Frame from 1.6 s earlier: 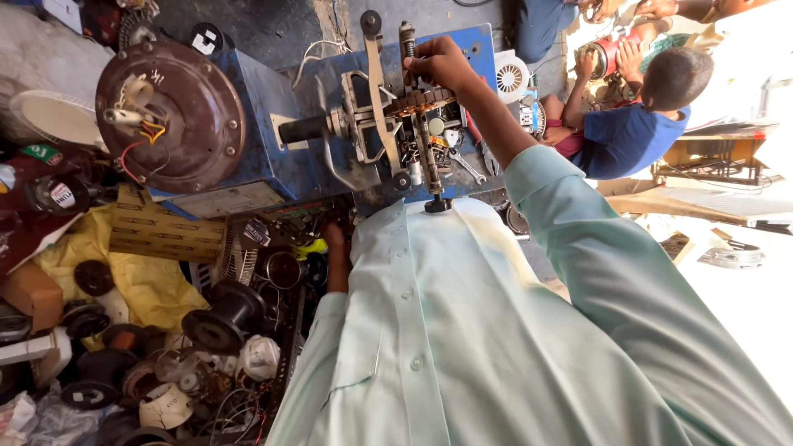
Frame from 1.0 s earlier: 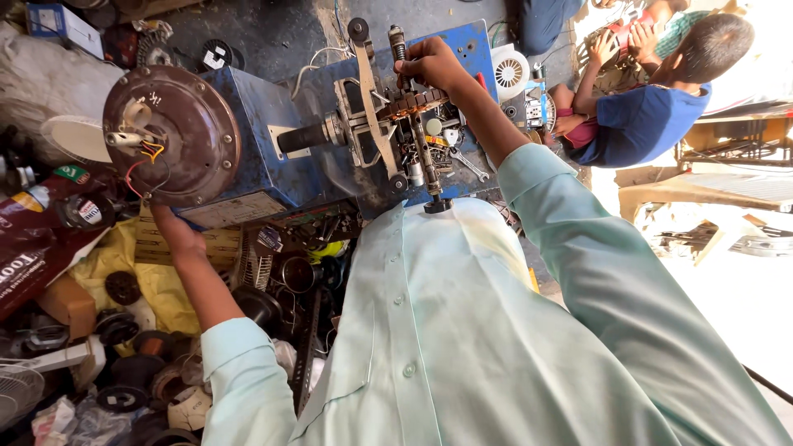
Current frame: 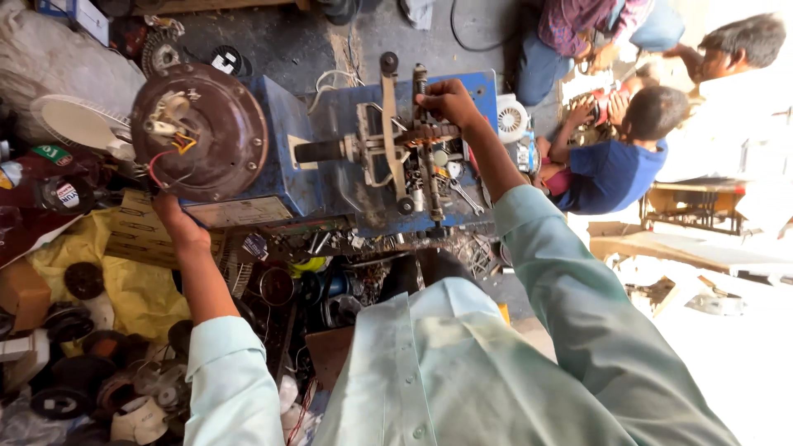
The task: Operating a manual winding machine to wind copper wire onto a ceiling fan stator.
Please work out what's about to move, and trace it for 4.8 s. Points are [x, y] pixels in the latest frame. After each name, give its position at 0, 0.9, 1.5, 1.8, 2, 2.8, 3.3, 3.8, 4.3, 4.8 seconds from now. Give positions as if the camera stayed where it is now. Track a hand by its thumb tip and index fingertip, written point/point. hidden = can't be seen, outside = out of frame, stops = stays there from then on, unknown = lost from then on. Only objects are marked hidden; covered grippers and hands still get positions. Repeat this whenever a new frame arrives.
left hand: [170, 184]/[174, 167] [163, 175]/[171, 168] [160, 183]/[170, 172] [162, 183]/[171, 171] [163, 184]/[171, 173] [166, 172]/[175, 153] [170, 184]/[177, 158] [172, 177]/[178, 155] [181, 176]/[185, 166] [158, 183]/[149, 170]
right hand: [416, 99]/[417, 105] [417, 91]/[416, 97] [415, 90]/[414, 97] [415, 90]/[415, 97] [414, 90]/[415, 98] [421, 95]/[422, 99] [444, 100]/[450, 104] unknown

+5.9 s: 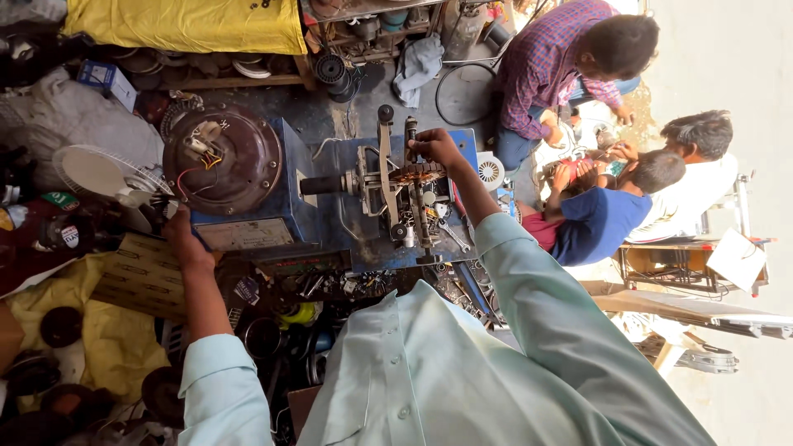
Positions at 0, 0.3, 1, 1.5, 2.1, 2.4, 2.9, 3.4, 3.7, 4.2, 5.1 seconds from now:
left hand: [179, 207]/[184, 199] [182, 206]/[189, 197] [180, 209]/[184, 199] [183, 208]/[192, 199] [183, 208]/[189, 202] [184, 210]/[192, 204] [184, 211]/[192, 205] [182, 212]/[185, 206] [182, 210]/[180, 207] [184, 206]/[190, 196] [182, 210]/[199, 210]

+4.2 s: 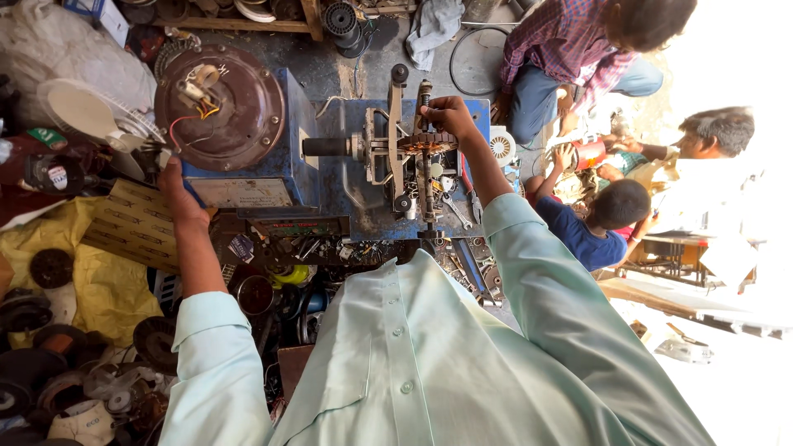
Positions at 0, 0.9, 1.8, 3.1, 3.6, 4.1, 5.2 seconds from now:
left hand: [174, 162]/[180, 151] [172, 167]/[191, 168] [190, 166]/[201, 162] [173, 173]/[176, 164] [175, 173]/[171, 164] [171, 173]/[169, 163] [484, 138]/[484, 116]
right hand: [420, 111]/[423, 118] [420, 107]/[417, 110] [427, 111]/[425, 116] [425, 117]/[425, 124] [424, 114]/[425, 122] [421, 116]/[422, 124] [441, 149]/[449, 139]

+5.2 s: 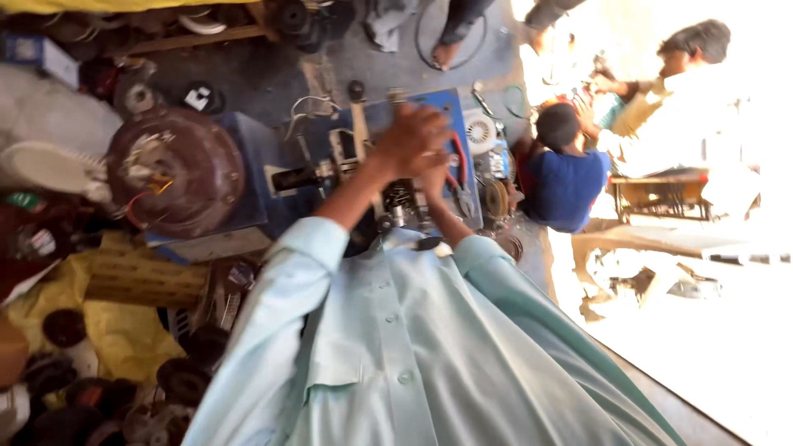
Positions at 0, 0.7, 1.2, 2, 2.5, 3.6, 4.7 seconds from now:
ceiling fan stator with copper windings: hidden [401, 156] [394, 148] [404, 151] [403, 155] [421, 157] [390, 167]
left hand: [452, 163]/[450, 138] [384, 185]/[374, 170] [402, 174]/[398, 180] [391, 189]/[391, 193] [387, 120]/[385, 125] [395, 110]/[391, 118] [389, 106]/[388, 98]
right hand: [419, 156]/[427, 143] [425, 154]/[424, 146] [422, 150]/[416, 138] [410, 178]/[409, 164] [403, 184]/[405, 167] [446, 145]/[447, 146] [401, 165]/[388, 164]

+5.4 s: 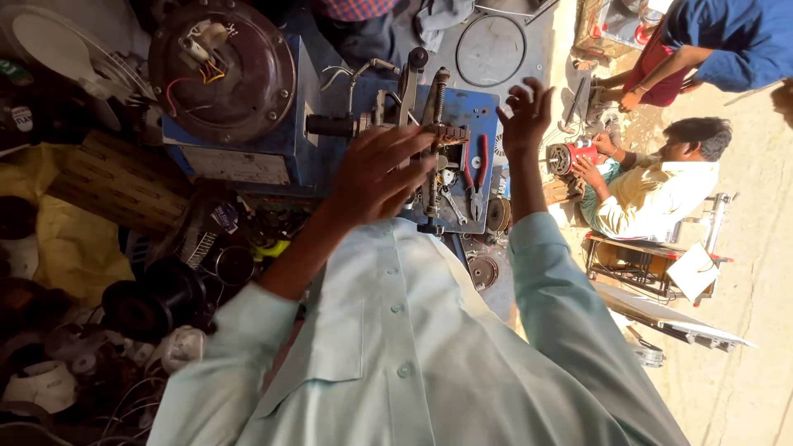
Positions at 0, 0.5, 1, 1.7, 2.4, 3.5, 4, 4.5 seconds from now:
left hand: [408, 168]/[417, 149] [130, 139]/[138, 125] [145, 155]/[140, 164] [276, 210]/[275, 213] [329, 209]/[332, 206] [141, 123]/[152, 108] [146, 123]/[158, 109] [150, 119]/[163, 107]
right hand: [524, 91]/[500, 86] [462, 99]/[455, 103] [450, 114]/[450, 106] [433, 105]/[433, 107] [432, 97]/[437, 99] [429, 102]/[433, 81] [426, 105]/[433, 86] [422, 105]/[428, 87]

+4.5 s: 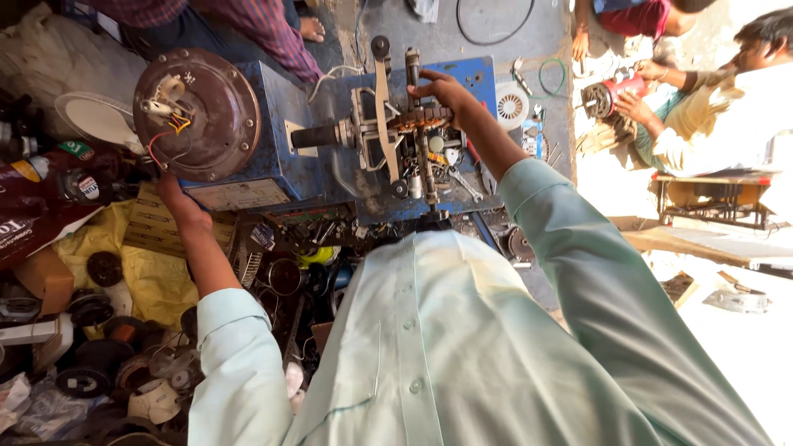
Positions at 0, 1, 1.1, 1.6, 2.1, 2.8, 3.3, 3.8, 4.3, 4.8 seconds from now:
ceiling fan stator with copper windings: [420, 119] [421, 117] [422, 114] [427, 113] [432, 111] [428, 105] [431, 107] [426, 108] [425, 110] [439, 111]
left hand: [163, 165]/[173, 151] [159, 165]/[169, 153] [160, 163]/[167, 151] [164, 168]/[177, 156] [165, 160]/[181, 157] [161, 158]/[186, 165] [169, 154]/[189, 158] [165, 160]/[179, 161] [165, 165]/[180, 158] [194, 170]/[201, 172]
right hand: [409, 90]/[414, 70] [410, 87]/[413, 68] [412, 87]/[414, 68] [416, 79]/[421, 66] [418, 78]/[414, 74] [414, 77]/[416, 70] [419, 79]/[416, 74] [413, 74]/[425, 60] [411, 78]/[421, 64] [428, 80]/[430, 73]

